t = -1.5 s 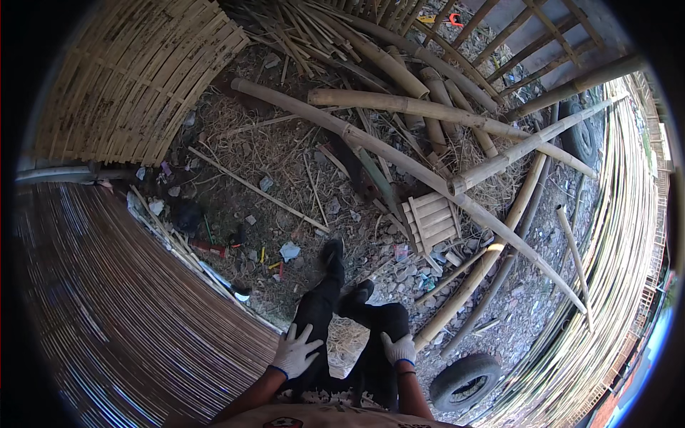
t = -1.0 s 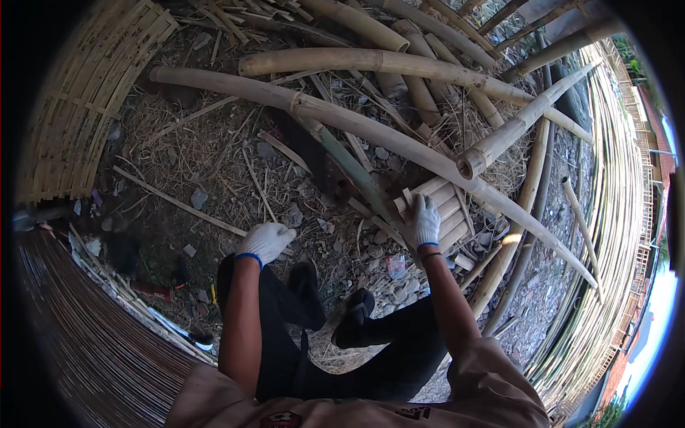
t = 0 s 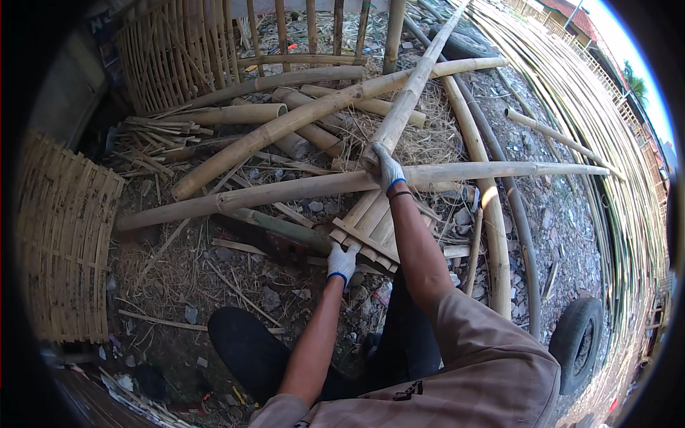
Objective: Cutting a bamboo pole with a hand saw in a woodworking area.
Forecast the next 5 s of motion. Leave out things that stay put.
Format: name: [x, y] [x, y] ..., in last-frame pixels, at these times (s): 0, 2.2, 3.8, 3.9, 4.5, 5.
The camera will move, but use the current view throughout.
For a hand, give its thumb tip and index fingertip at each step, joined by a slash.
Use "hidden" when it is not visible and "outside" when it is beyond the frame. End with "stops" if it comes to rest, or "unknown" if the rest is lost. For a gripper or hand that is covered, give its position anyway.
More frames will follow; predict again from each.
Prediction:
long pale bamboo pole: [353, 182] [346, 228] [362, 218] [359, 209] [361, 220] [361, 231]
small slatted bamboo stool: [379, 227] [380, 234] [405, 235] [405, 222] [397, 230] [394, 245]
thick whitish bamboo pole with open end: [417, 80] [363, 118] stops
left hand: [353, 242]/[341, 239] [226, 233]/[240, 232] [222, 226]/[232, 224] [211, 219]/[222, 215] [225, 226]/[234, 224] [240, 236]/[250, 235]
right hand: [372, 142]/[371, 146] [415, 234]/[414, 242] [402, 263]/[407, 248] [404, 256]/[413, 237] [393, 257]/[398, 244] [411, 258]/[421, 234]

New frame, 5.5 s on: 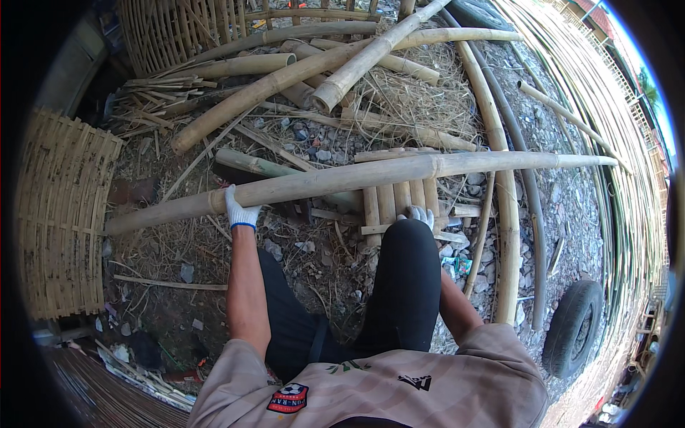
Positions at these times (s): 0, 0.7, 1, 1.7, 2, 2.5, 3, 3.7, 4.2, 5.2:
long pale bamboo pole: [359, 175] [357, 166] [354, 168] [361, 168] [345, 171] [341, 166] [357, 162] [356, 163] [364, 158] [358, 162]
small slatted bamboo stool: [400, 195] [395, 175] [400, 177] [409, 178] [403, 179] [403, 179] [409, 174] [408, 174] [401, 165] [372, 173]
left hand: [230, 182]/[239, 181] [219, 176]/[228, 174] [221, 179]/[228, 177] [229, 174]/[237, 172] [229, 176]/[237, 174] [284, 190]/[262, 151] [284, 188]/[284, 166] [285, 188]/[285, 165] [285, 184]/[284, 159] [281, 187]/[280, 162]
right hand: [398, 224]/[400, 217] [393, 200]/[392, 185] [397, 211]/[397, 191] [412, 198]/[425, 183] [403, 177]/[406, 152] [384, 179]/[377, 150] [381, 191]/[394, 199] [409, 185]/[401, 182] [396, 181]/[389, 176] [379, 184]/[399, 190]

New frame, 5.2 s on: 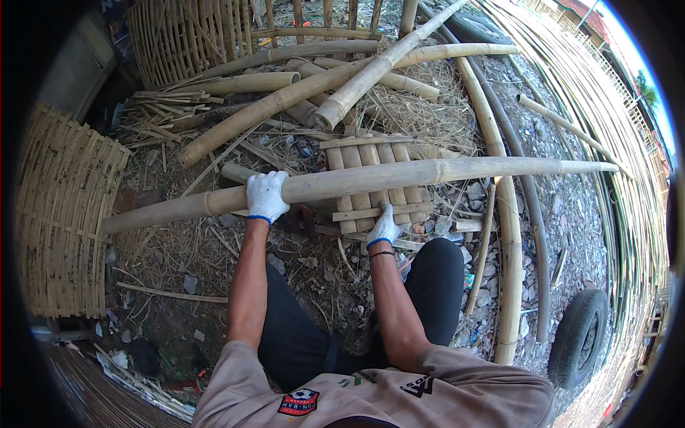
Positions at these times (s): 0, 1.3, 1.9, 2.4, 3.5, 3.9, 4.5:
hand saw with wooden handle: [296, 217] [296, 217] [290, 219] [294, 247] [300, 257] [274, 247] [274, 247]
left hand: [285, 204]/[284, 179] [292, 199]/[290, 174] [302, 200]/[292, 173] [305, 202]/[293, 175] [303, 197]/[299, 171] stops
right hand: [381, 202]/[401, 208] [301, 235]/[298, 224] [304, 211]/[319, 196] [324, 251]/[335, 246] [334, 275]/[351, 273] [317, 274]/[335, 273] [314, 279]/[331, 288]

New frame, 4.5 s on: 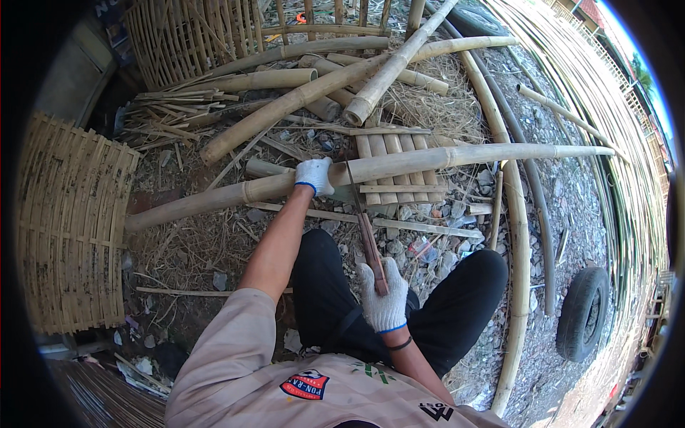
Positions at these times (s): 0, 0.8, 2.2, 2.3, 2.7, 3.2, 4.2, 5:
long pale bamboo pole: [375, 168] [372, 165] [376, 165] [381, 165] [380, 164] [365, 172] [368, 184] [368, 183]
hand saw with wooden handle: [366, 230] [357, 208] [356, 195] [352, 160] [352, 162] [335, 165] [347, 212] [361, 233]
left hand: [327, 187]/[326, 166] [326, 185]/[325, 166] [327, 183]/[323, 163] [333, 181]/[330, 162] [329, 183]/[327, 164] [322, 190]/[313, 175] [324, 202]/[321, 186] [325, 207]/[320, 185]
right hand: [359, 261]/[373, 268] [352, 226]/[362, 235] [347, 212]/[356, 219] [344, 181]/[354, 192] [344, 184]/[352, 192] [329, 184]/[337, 192] [342, 234]/[352, 240] [365, 273]/[373, 277]

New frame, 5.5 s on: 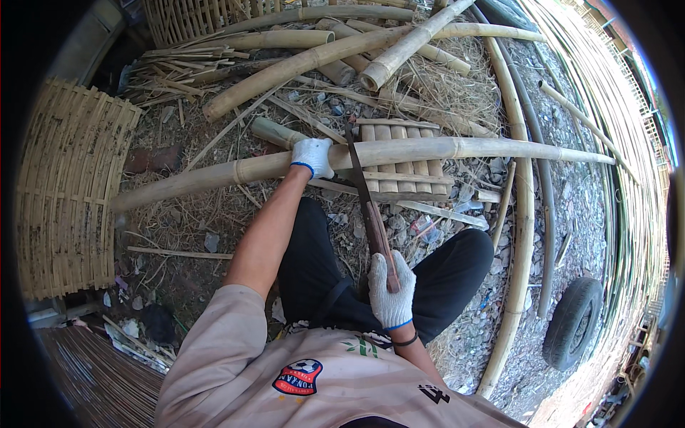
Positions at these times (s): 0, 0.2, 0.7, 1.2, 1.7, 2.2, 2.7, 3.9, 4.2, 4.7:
hand saw with wooden handle: [368, 208] [367, 148] [364, 161] [364, 185] [366, 212] [359, 193] [359, 143] [359, 154] [359, 149] [356, 137]
right hand: [372, 245]/[374, 254] [368, 184]/[370, 197] [358, 189]/[365, 199] [362, 211]/[366, 222] [365, 240]/[367, 250] [359, 222]/[363, 229] [356, 177]/[361, 189] [356, 178]/[357, 188] [356, 174]/[361, 183] [361, 147]/[360, 169]

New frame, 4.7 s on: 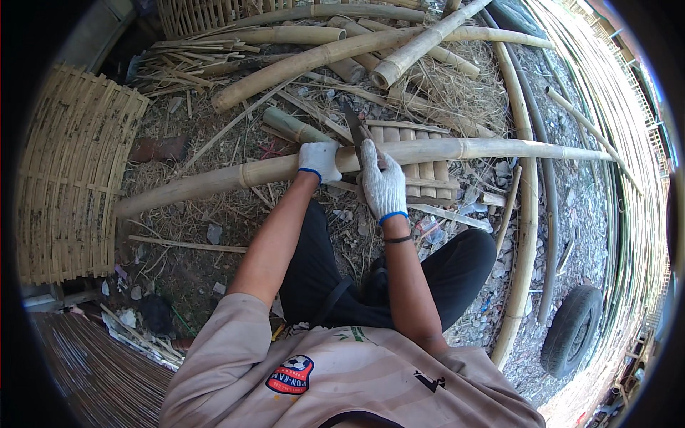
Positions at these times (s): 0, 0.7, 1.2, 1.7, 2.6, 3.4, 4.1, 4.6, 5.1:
long pale bamboo pole: [387, 153] [381, 154] [373, 150] [381, 151] [384, 150] [379, 154] [388, 150] [379, 154] [371, 151]
hand saw with wooden handle: [360, 134] [364, 182] [365, 213] [364, 170] [360, 139] [365, 194] [364, 156] [360, 182] [365, 213]
right hand: [364, 144]/[363, 166] [363, 208]/[367, 218] [365, 242]/[368, 250] [360, 205]/[362, 213] [353, 167]/[360, 179] [362, 227]/[367, 236] [360, 182]/[363, 194] [360, 206]/[362, 217] [365, 238]/[366, 246]

